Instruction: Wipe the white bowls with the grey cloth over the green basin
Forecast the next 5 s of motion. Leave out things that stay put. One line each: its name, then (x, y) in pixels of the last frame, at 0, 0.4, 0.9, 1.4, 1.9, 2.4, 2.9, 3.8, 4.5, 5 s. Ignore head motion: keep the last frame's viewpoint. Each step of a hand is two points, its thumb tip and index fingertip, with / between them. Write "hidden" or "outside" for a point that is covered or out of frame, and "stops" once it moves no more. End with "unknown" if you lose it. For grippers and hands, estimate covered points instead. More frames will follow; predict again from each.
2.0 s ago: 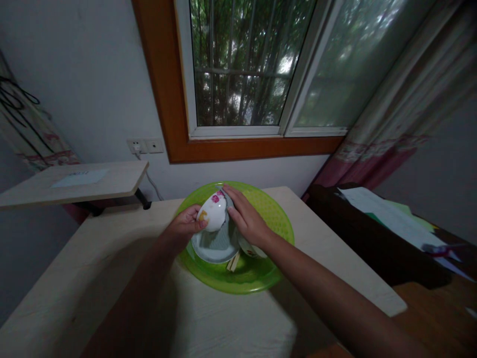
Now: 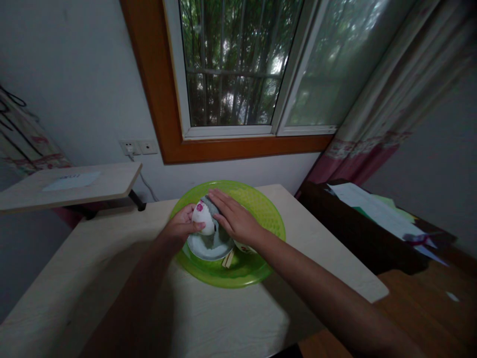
white bowl with pink flowers: (205, 217) (205, 216) (204, 215) (208, 206) (206, 209) (200, 217) (202, 213) (207, 213) (201, 214) (206, 206)
right hand: (214, 218)/(206, 195) (217, 212)/(207, 196) (215, 219)/(202, 201) (228, 196)/(219, 186) (219, 207)/(218, 187) (213, 225)/(211, 194) (218, 212)/(213, 190) (225, 200)/(215, 192) (215, 220)/(202, 203) (219, 210)/(218, 186)

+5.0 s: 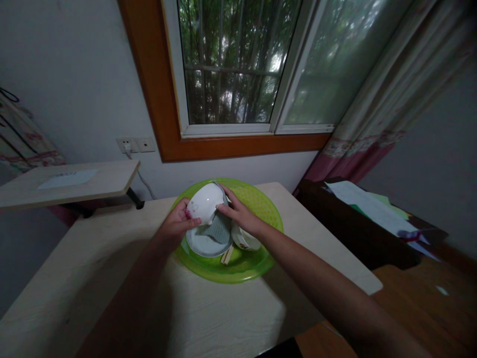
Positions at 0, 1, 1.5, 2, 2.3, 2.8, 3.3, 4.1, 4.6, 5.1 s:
grey cloth: (220, 225) (225, 229) (226, 227) (214, 206) (220, 224) (217, 216) (216, 215) (217, 220) (215, 218) (214, 217)
left hand: (204, 220)/(197, 206) (211, 224)/(213, 205) (207, 214)/(212, 208) (208, 217)/(207, 212) (207, 219)/(209, 212) (202, 212)/(206, 200) (201, 209)/(204, 197) (189, 200)/(193, 188) (191, 201)/(195, 191) (191, 202)/(195, 192)
right hand: (217, 207)/(217, 184) (216, 216)/(219, 181) (212, 230)/(214, 188) (209, 222)/(198, 203) (224, 200)/(214, 185) (217, 214)/(203, 197) (218, 216)/(205, 197) (218, 209)/(214, 187) (215, 212)/(206, 194) (215, 211)/(211, 188)

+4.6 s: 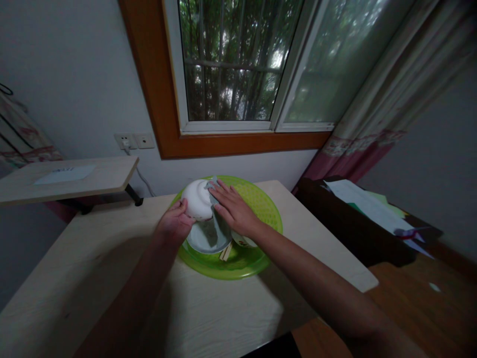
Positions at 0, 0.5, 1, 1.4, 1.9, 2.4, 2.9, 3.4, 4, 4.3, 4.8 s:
grey cloth: (215, 215) (213, 214) (214, 211) (212, 205) (212, 207) (213, 209) (214, 208) (213, 206) (210, 205) (214, 210) (213, 210)
right hand: (215, 208)/(206, 191) (215, 208)/(211, 185) (214, 208)/(206, 193) (215, 213)/(203, 200) (218, 208)/(205, 201) (215, 208)/(206, 199) (216, 206)/(207, 195) (214, 210)/(203, 194) (214, 212)/(201, 198) (215, 207)/(207, 193) (214, 214)/(201, 199)

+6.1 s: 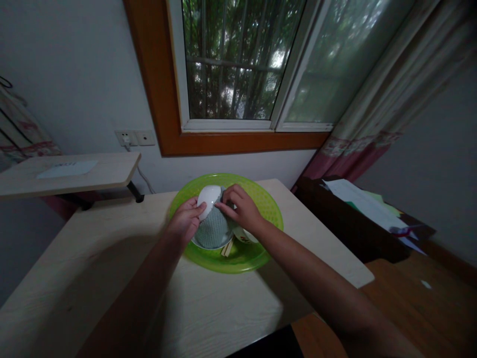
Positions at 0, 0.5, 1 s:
right hand: (216, 205)/(223, 205) (216, 211)/(212, 209) (226, 194)/(223, 191)

